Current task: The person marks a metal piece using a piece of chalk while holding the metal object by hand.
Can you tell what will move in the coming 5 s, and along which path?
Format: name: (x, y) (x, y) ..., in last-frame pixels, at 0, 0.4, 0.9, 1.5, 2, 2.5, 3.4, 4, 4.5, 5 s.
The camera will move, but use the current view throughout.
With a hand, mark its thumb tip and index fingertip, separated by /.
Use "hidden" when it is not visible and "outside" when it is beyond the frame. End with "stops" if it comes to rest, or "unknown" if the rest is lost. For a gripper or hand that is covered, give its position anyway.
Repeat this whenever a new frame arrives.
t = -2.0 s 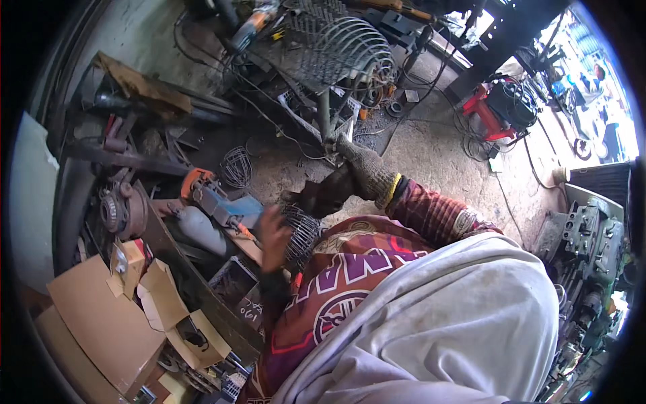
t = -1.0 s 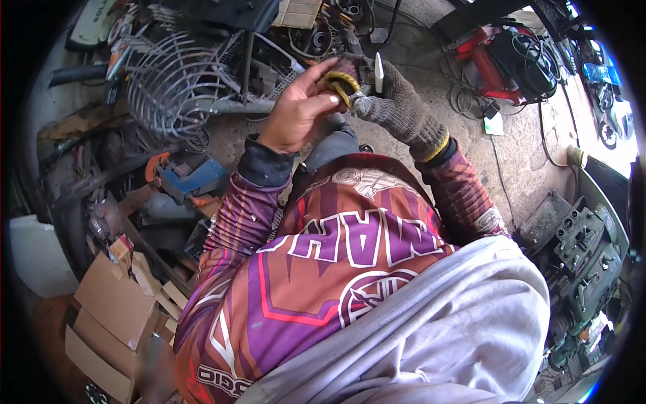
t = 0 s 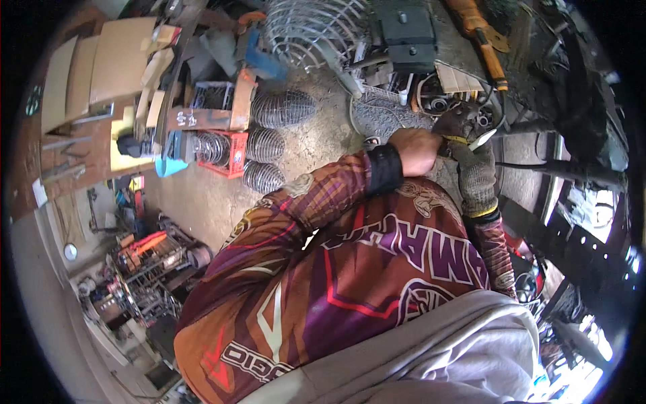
white chalk stick: (482, 139) (463, 140) (457, 131) (444, 128) (453, 121) (445, 123) (482, 76) (444, 7) (448, 11) (448, 10)
left hand: (430, 152)/(431, 146) (458, 99)/(475, 105) (470, 75)/(491, 75) (460, 158)/(458, 149) (460, 146)/(458, 137) (444, 146)/(441, 137) (403, 64)/(402, 64) (398, 34)/(410, 34) (392, 37)/(403, 39) (393, 29)/(414, 37)
right hand: (455, 143)/(459, 127) (438, 129)/(450, 114) (443, 124)/(456, 109) (435, 134)/(450, 118) (432, 138)/(434, 127) (420, 137)/(423, 123) (453, 61)/(479, 67) (427, 15)/(448, 11) (425, 14)/(445, 10) (419, 7)/(434, 2)

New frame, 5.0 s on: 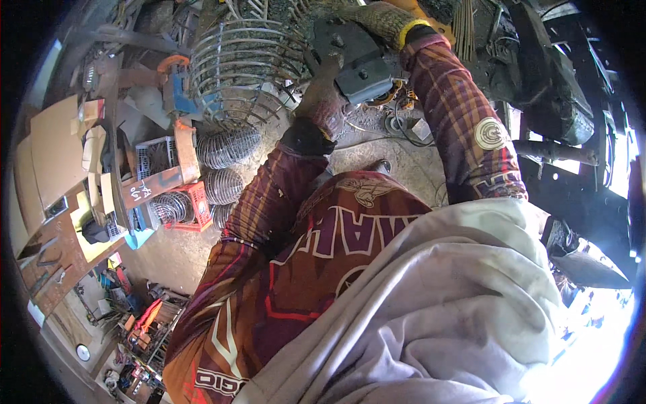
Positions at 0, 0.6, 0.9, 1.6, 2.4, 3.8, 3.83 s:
white chalk stick: (385, 14) (386, 13) (417, 19) (474, 69) (410, 19) (389, 41) (387, 50)
dark metal engine mount with studs: (349, 56) (352, 64) (368, 61) (401, 95) (333, 110) (303, 122) (304, 122)
left hand: (333, 56)/(355, 56) (341, 82)/(346, 81) (379, 100)/(361, 83) (413, 130)/(395, 95) (341, 140)/(332, 118) (303, 162)/(303, 119) (303, 162)/(303, 117)
right hand: (352, 18)/(365, 5) (362, 34)/(366, 30) (400, 33)/(390, 26) (457, 77)/(444, 63) (397, 21)/(398, 16) (389, 47)/(376, 47) (387, 55)/(374, 54)

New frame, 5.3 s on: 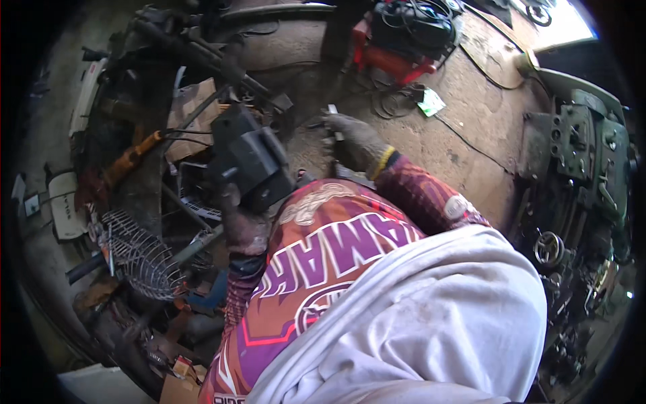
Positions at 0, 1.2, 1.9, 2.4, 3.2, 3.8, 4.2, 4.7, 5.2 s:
white chalk stick: (333, 111) hidden (132, 159) (127, 155) (141, 146) (147, 190) (138, 185) (130, 183) (112, 186)
dark metal engine mount with studs: (248, 157) (150, 225) (139, 200) (142, 199) (170, 198) (160, 198) (160, 191) (155, 189) (143, 188)
left hand: (231, 185)/(241, 162) (154, 247)/(155, 233) (147, 212)/(154, 199) (128, 247)/(143, 199) (161, 217)/(170, 192) (166, 214)/(173, 192) (195, 199)/(177, 196) (192, 198)/(179, 195) (184, 202)/(175, 195)
right hand: (329, 118)/(324, 121) (136, 166)/(138, 151) (130, 184)/(133, 177) (133, 176)/(137, 170) (153, 172)/(142, 150) (175, 212)/(133, 190) (167, 211)/(128, 190) (156, 209)/(121, 189) (141, 214)/(111, 187)

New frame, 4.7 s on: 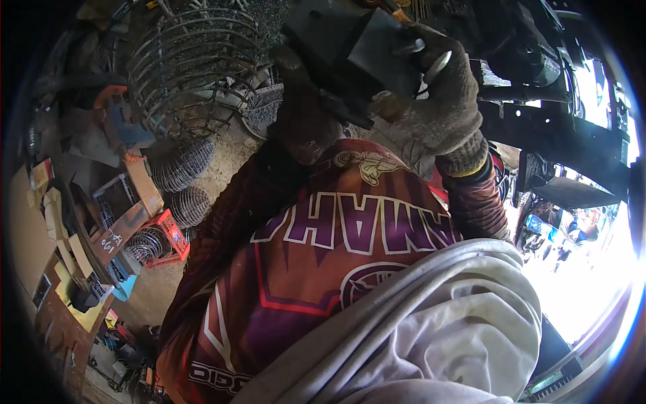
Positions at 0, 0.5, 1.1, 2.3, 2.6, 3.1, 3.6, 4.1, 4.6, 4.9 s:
white chalk stick: (437, 67) (448, 38) (429, 42) (432, 71) (421, 86) (421, 86) (419, 74) (417, 76) (422, 80) (417, 59)
dark metal engine mount with studs: (365, 59) (372, 44) (363, 44) (338, 49) (339, 53) (332, 51) (314, 67) (322, 66) (339, 71) (352, 72)
left hand: (338, 101)/(325, 73) (335, 94)/(324, 68) (314, 66)/(329, 54) (281, 35)/(327, 32) (273, 35)/(325, 33) (268, 38)/(322, 33) (311, 99)/(311, 56) (310, 98)/(311, 63) (303, 55)/(320, 52) (297, 40)/(339, 46)
right hand: (378, 95)/(409, 30) (388, 83)/(420, 15) (376, 84)/(406, 6) (396, 77)/(408, 49) (393, 82)/(396, 61) (388, 83)/(401, 53) (389, 82)/(393, 47) (388, 83)/(393, 57) (397, 92)/(411, 51) (402, 73)/(394, 46)

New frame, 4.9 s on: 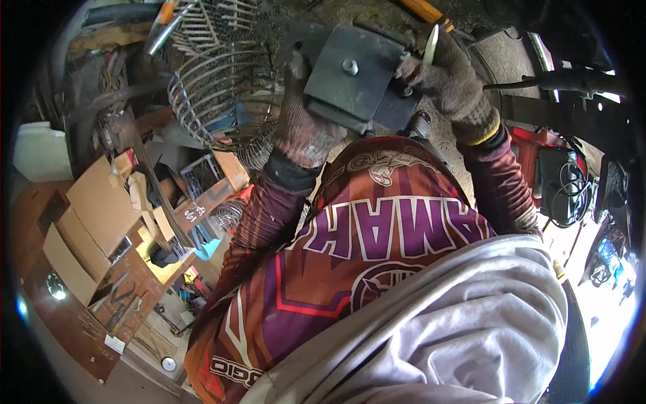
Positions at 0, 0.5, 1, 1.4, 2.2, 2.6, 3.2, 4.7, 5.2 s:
white chalk stick: (431, 45) (442, 45) (441, 53) (455, 71) outside (343, 1) (356, 31) (365, 12) (300, 39)
dark metal engine mount with studs: (353, 77) (346, 74) (343, 76) (361, 87) (333, 105) (305, 123) (329, 114) (353, 119) (356, 115)
dark hex bolt: (314, 4) (314, 4) (314, 4) (314, 4) (314, 4) (318, 1) hidden (316, 62) (310, 61)
left hand: (283, 62)/(337, 51) (317, 108)/(321, 62) (314, 109)/(318, 68) (352, 129)/(330, 73) (316, 146)/(315, 92) (284, 172)/(287, 103) (299, 155)/(309, 87) (329, 141)/(339, 83) (342, 133)/(344, 94)
right hand: (408, 69)/(405, 32) (403, 59)/(409, 16) (397, 71)/(408, 24) (414, 84)/(426, 36) outside (332, 10)/(329, 1) (344, 34)/(333, 17) (341, 52)/(316, 19) (294, 80)/(285, 40)

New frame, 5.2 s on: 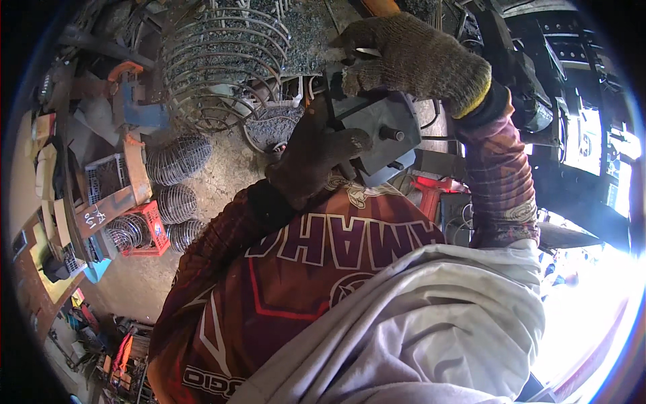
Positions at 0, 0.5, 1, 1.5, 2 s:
white chalk stick: (367, 52) (382, 45) (377, 52) (401, 41) (386, 56)
left hand: (365, 137)/(364, 108) (358, 138)/(366, 104) (360, 132)/(363, 112) (367, 135)/(370, 111) (356, 120)/(364, 100)
right hand: (347, 78)/(344, 44) (361, 65)/(354, 42) (354, 75)/(352, 51) (384, 57)/(373, 34) (367, 77)/(352, 46)

